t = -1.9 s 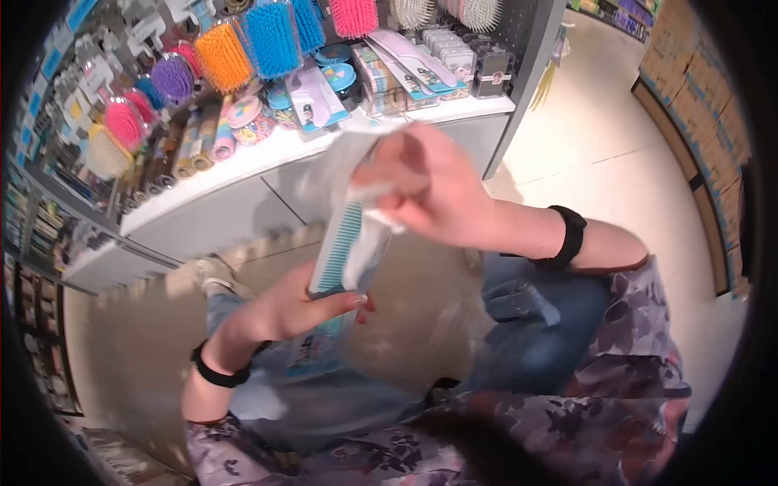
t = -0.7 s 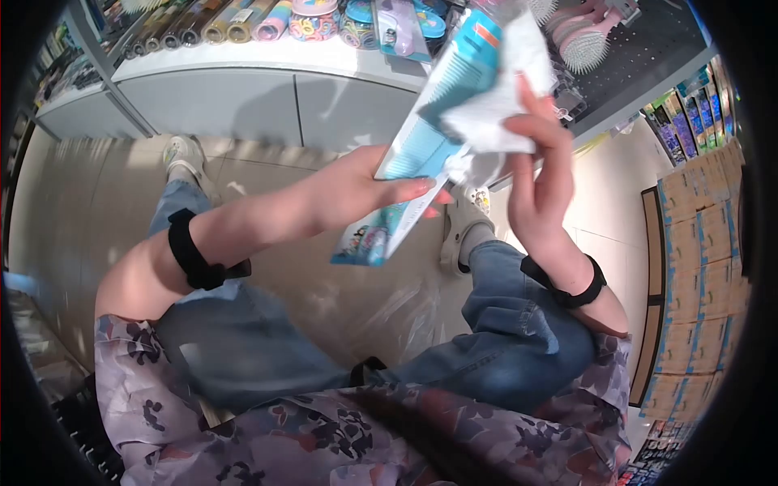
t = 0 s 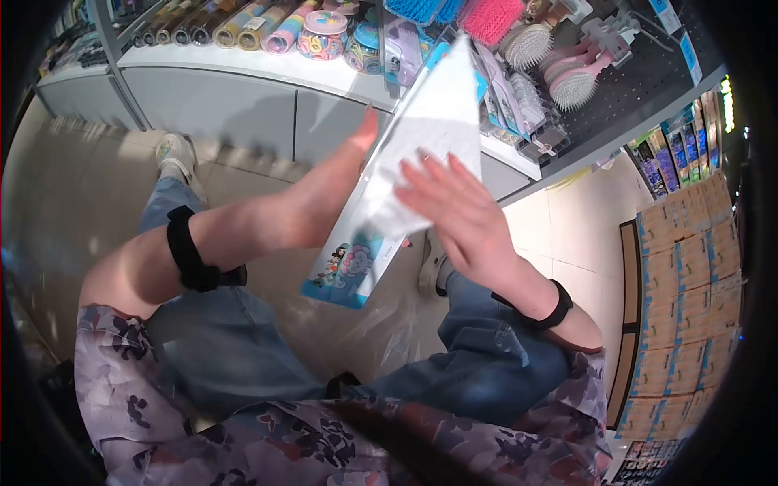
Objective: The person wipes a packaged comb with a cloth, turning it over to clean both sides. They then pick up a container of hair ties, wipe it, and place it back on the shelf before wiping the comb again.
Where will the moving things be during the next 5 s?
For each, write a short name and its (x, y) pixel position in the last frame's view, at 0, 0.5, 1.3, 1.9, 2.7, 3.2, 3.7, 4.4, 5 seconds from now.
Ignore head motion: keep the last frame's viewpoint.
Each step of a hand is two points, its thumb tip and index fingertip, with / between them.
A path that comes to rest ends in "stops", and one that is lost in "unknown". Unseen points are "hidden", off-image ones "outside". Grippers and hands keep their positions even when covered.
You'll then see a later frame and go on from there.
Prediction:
packaged blue comb: (371, 219) (382, 229) (386, 178) (387, 187) (392, 175) (406, 167) (391, 206) (400, 191) (361, 244)
white cloth: (432, 134) (424, 143) (313, 271) (400, 268) (371, 207) (369, 219) (329, 279) (339, 257) (413, 160)
left hand: (379, 125)/(422, 153) (388, 136)/(419, 167) (373, 128)/(416, 176) (390, 189)/(406, 177) (387, 171)/(397, 172) (392, 174)/(405, 180) (394, 169)/(403, 176) (390, 160)/(403, 176) (382, 142)/(402, 177)
right hand: (430, 223)/(402, 188) (432, 223)/(401, 194) (380, 316)/(336, 313) (440, 249)/(407, 227) (398, 254)/(371, 231) (399, 269)/(372, 250) (381, 337)/(351, 330) (390, 301)/(357, 295) (418, 243)/(385, 217)

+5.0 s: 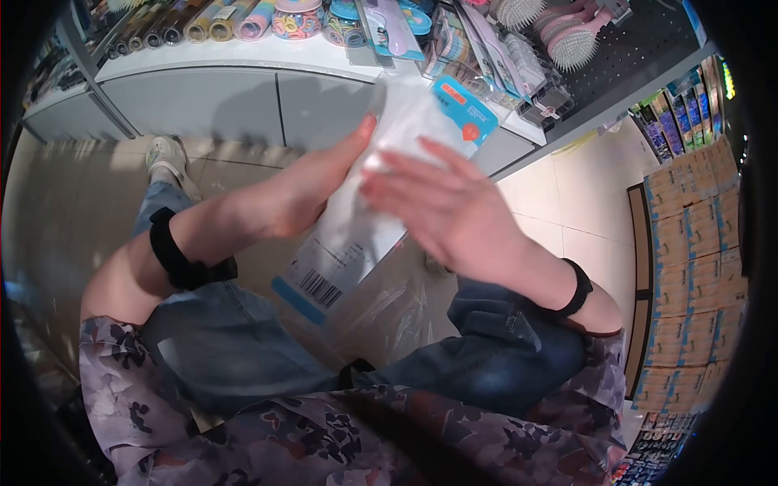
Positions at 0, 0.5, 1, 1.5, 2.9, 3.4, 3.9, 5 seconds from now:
packaged blue comb: (353, 231) (360, 218) (368, 219) (365, 220) (342, 232) (344, 243) (366, 170) (322, 140)
white cloth: (399, 134) (401, 128) (412, 108) (408, 113) (389, 138) (373, 150) (334, 253) (430, 258)
left hand: (363, 117)/(393, 153) (389, 137)/(399, 160) (387, 154)/(404, 183) (401, 165)/(409, 189) (354, 103)/(407, 150) (352, 104)/(399, 140) (350, 101)/(381, 127) (278, 63)/(311, 75)
right hand: (414, 226)/(373, 200) (432, 206)/(398, 172) (456, 181)/(419, 145) (452, 176)/(427, 135) (416, 204)/(390, 169) (403, 221)/(376, 185) (386, 288)/(358, 283) (406, 229)/(436, 234)

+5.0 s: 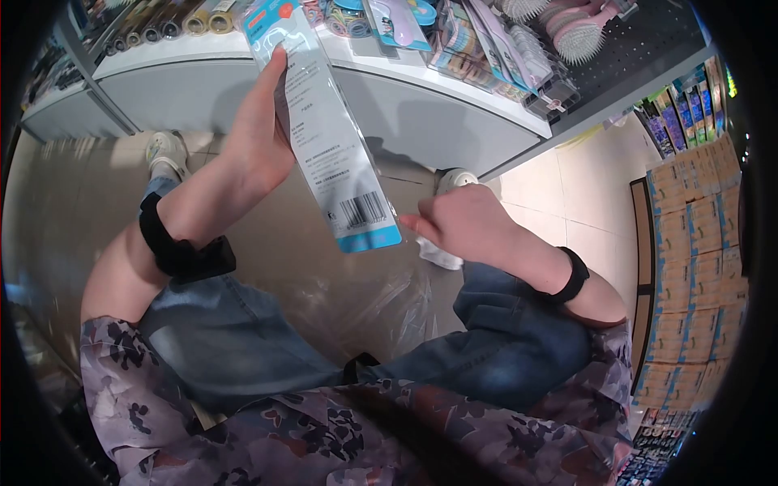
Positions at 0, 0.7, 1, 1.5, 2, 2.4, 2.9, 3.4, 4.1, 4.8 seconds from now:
packaged blue comb: (326, 131) (345, 135) (341, 124) (338, 104) (342, 136) (328, 155) (323, 163) (333, 156) (339, 174) (344, 174)
white cloth: (438, 253) (420, 244) (394, 244) (427, 170) (422, 197) (388, 220) (405, 211) (416, 198) (416, 207) (411, 215)
left hand: (280, 53)/(314, 64) (342, 69)/(353, 71) (324, 58)/(334, 60) (279, 33)/(323, 58) (302, 73)/(343, 83) (303, 76)/(345, 87) (303, 78)/(343, 92) (297, 74)/(342, 90) (319, 90)/(356, 109) (335, 101)/(365, 114)
right hand: (413, 223)/(443, 227) (407, 166)/(366, 193) (385, 228)/(367, 196) (423, 173)/(423, 145) (418, 234)/(399, 226) (402, 253)/(384, 249) (404, 253)/(393, 249) (411, 240)/(398, 237) (414, 248)/(410, 248) (406, 258)/(396, 256)

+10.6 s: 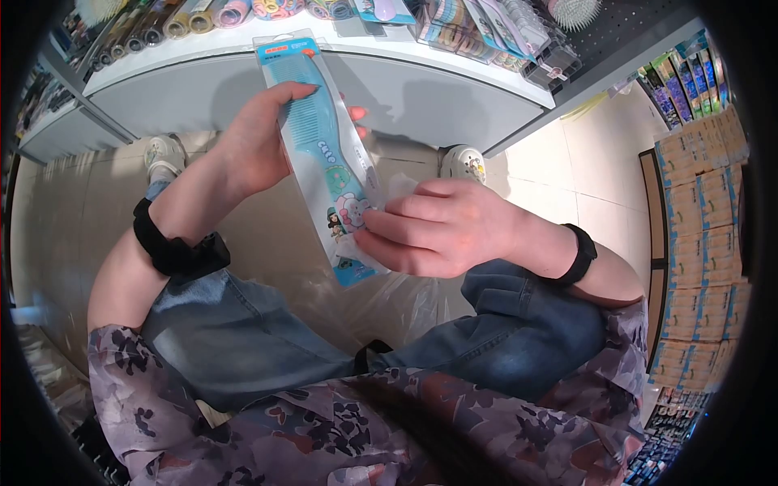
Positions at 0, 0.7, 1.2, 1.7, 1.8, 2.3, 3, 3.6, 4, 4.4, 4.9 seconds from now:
packaged blue comb: (325, 158) (324, 158) (325, 159) (324, 159) (324, 160) (325, 161) (320, 149) (353, 171) (308, 96) (321, 99) outside
white cloth: (396, 190) (397, 191) (397, 192) (398, 192) (398, 192) (398, 192) (392, 202) (373, 188) (415, 151) (436, 208) (466, 54)
left hand: (313, 88)/(347, 101) (314, 89)/(346, 101) (314, 89)/(346, 102) (314, 88)/(347, 103) (313, 88)/(348, 103) (313, 90)/(348, 104) (301, 73)/(338, 84) (340, 85)/(380, 111) (260, 25)/(317, 34) (247, 28)/(306, 34) (259, 57)/(303, 69)
right hand: (394, 237)/(375, 230) (394, 237)/(372, 232) (394, 239)/(372, 234) (394, 239)/(372, 234) (394, 239)/(372, 234) (392, 236)/(369, 236) (400, 242)/(382, 233) (398, 213)/(383, 191) (397, 175)/(404, 138) (410, 143)/(394, 138) (461, 16)/(455, 24)

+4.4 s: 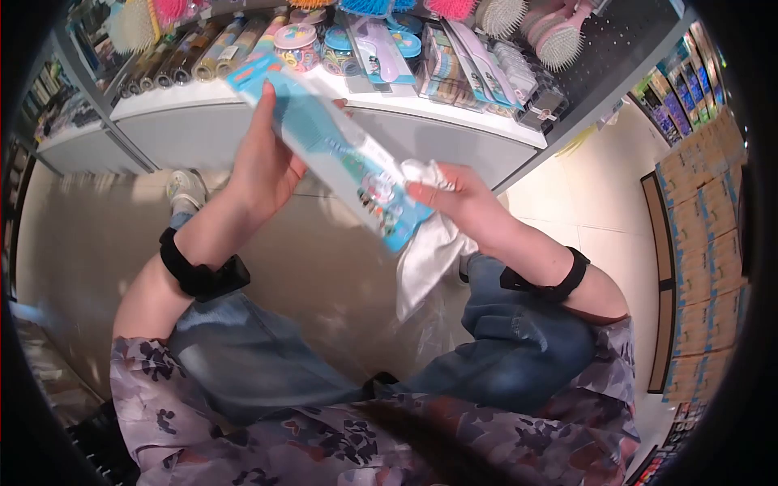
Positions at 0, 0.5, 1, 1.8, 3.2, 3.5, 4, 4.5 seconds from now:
packaged blue comb: (338, 154) (414, 55) (399, 37) (404, 49) stops
white cloth: (432, 243) (458, 108) (430, 79) (512, 138) (629, 395) (597, 416) (589, 125) (384, 135)
packaged lilac comb: (480, 63) (480, 63) (480, 63) (480, 63) (709, 354) (594, 339) (345, 93) (321, 138)
left hand: (277, 90)/(324, 96) (285, 114)/(321, 125) (286, 114)/(323, 123) (283, 113)/(320, 123) (578, 219)/(557, 191) (509, 216)/(510, 184) (391, 105)/(400, 99) (330, 126)/(350, 140)
right hand: (409, 190)/(397, 186) (452, 75)/(448, 82) (436, 65)/(422, 51) (528, 98)/(500, 102) (680, 314)/(659, 323) (625, 361)/(604, 370) (715, 160)/(641, 78) (409, 212)/(390, 169)

